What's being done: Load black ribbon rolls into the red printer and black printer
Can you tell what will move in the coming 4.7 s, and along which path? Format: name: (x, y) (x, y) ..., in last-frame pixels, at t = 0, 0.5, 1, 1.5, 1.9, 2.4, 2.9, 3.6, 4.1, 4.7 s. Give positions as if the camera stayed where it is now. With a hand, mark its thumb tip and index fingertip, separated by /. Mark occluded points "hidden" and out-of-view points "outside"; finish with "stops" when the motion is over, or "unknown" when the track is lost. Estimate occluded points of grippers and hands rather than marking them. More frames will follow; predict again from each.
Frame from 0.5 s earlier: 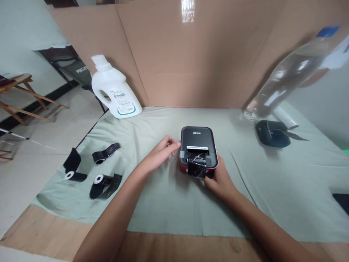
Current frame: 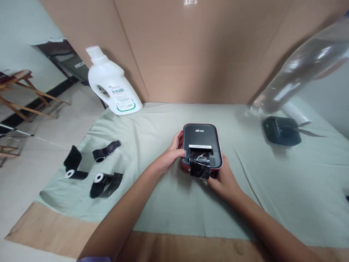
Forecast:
black ribbon roll: (200, 164) (200, 164) (200, 154) (202, 146) (135, 139) (87, 165) (107, 156) (102, 159) (104, 161) (104, 161)
black ribbon roll: (72, 171) (72, 171) (72, 171) (72, 171) (72, 171) (72, 171) (72, 171) (72, 171) (72, 171) (61, 164)
left hand: (186, 155)/(185, 129) (185, 154)/(187, 132) (200, 141)/(203, 143) (199, 144)/(203, 145) (138, 138)/(138, 127) (96, 167)/(92, 163) (111, 158)/(117, 157) (105, 161)/(109, 151) (58, 172)/(58, 164) (73, 165)/(67, 153)

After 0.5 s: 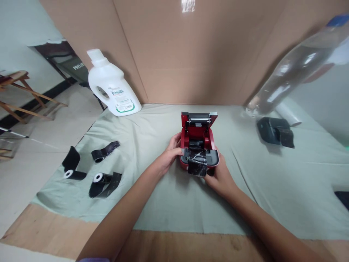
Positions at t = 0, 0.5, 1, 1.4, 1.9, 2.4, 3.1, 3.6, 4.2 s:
black ribbon roll: (196, 154) (197, 153) (200, 145) (135, 138) (87, 164) (107, 156) (101, 159) (103, 161) (103, 161)
black ribbon roll: (71, 171) (71, 171) (71, 171) (71, 171) (71, 171) (71, 171) (71, 171) (71, 171) (61, 164)
left hand: (184, 153)/(185, 132) (198, 141)/(201, 143) (197, 144)/(201, 144) (138, 138)/(138, 127) (95, 167)/(92, 163) (111, 158)/(116, 157) (105, 161)/(108, 151) (58, 171)/(58, 164) (74, 164)/(67, 153)

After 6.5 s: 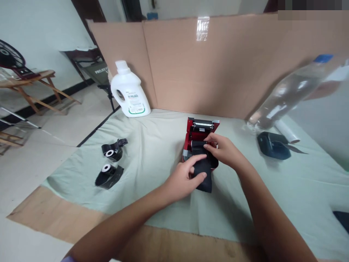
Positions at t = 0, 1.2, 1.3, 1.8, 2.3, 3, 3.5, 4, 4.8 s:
red printer with black lid: (200, 143) (200, 143) (200, 143) (200, 143) (200, 143) (200, 147) stops
black ribbon roll: (201, 151) (200, 155) (201, 155) (201, 154) (200, 153) (201, 155) (204, 164) stops
left hand: (205, 174)/(206, 156) (206, 178)/(213, 176) (206, 179)/(214, 177) (207, 180)/(215, 179) (203, 175)/(212, 176) (202, 183)/(213, 176) (200, 182)/(212, 177) (182, 152)/(181, 151) (188, 147)/(184, 149)
right hand: (206, 146)/(205, 144) (203, 146)/(198, 145) (203, 147)/(197, 146) (200, 148)/(193, 147) (200, 146)/(194, 146) (215, 122)/(214, 130) (213, 149)/(214, 137) stops

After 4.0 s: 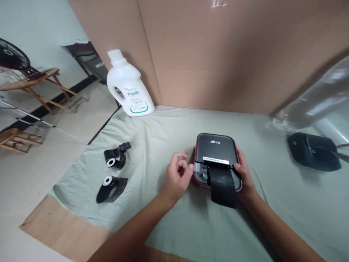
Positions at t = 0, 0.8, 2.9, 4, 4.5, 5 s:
red printer with black lid: (216, 159) (217, 160) (216, 163) (133, 121) stops
black ribbon roll: (222, 185) (222, 185) (222, 183) (130, 127) (127, 128) (127, 128)
left hand: (193, 166)/(192, 163) (200, 158)/(195, 157) (199, 167)/(201, 149) (119, 126)/(125, 120) (106, 129)/(98, 116) (133, 227)/(142, 211)
right hand: (234, 161)/(231, 143) (235, 163)/(231, 145) (241, 176)/(227, 169) (137, 136)/(137, 118) (167, 150)/(161, 134) outside

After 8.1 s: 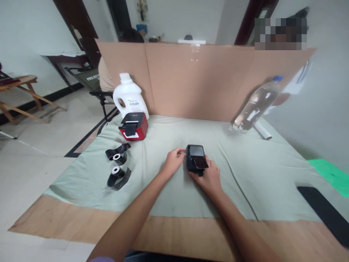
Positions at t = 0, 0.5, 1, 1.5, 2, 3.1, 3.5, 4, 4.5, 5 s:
black ribbon roll: (118, 175) (118, 175) (118, 175) (118, 175) (118, 175) (118, 175) (118, 175) (118, 175) (118, 174) (115, 167)
black ribbon roll: hidden hidden hidden hidden (198, 159) (200, 155) (175, 160) (134, 181) (135, 177) (135, 177)
left hand: (182, 154)/(185, 151) (187, 153)/(185, 155) (187, 153)/(185, 155) (186, 150)/(188, 145) (188, 146)/(191, 143) (200, 150)/(200, 149) (177, 163)/(174, 159) (139, 180)/(136, 176) (124, 178)/(120, 172) (120, 165)/(115, 159)

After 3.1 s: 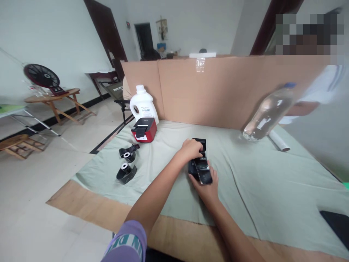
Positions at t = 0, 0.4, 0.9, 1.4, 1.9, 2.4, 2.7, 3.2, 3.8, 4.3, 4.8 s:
black ribbon roll: (126, 170) (126, 170) (126, 170) (125, 169) (123, 163) (183, 153) (189, 155) (201, 155) (197, 159) stops
black ribbon roll: (201, 160) (175, 161) (137, 177) (139, 174) stops
left hand: (201, 155)/(202, 154) (177, 164)/(175, 161) (142, 176)/(139, 173) (130, 173)/(127, 168) (127, 161)/(124, 155) (189, 161)/(190, 152) (188, 162)/(181, 153) (203, 177)/(202, 169) (200, 173)/(200, 168) (201, 173)/(201, 171) (202, 174)/(202, 174)
right hand: (192, 172)/(204, 161) (192, 172)/(207, 160) (191, 172)/(206, 159) (191, 172)/(205, 160) (189, 172)/(198, 158) (187, 156)/(182, 154) (196, 154)/(193, 153) (205, 152)/(201, 150) (200, 153)/(197, 150) (198, 156)/(199, 153) (199, 150)/(206, 141)

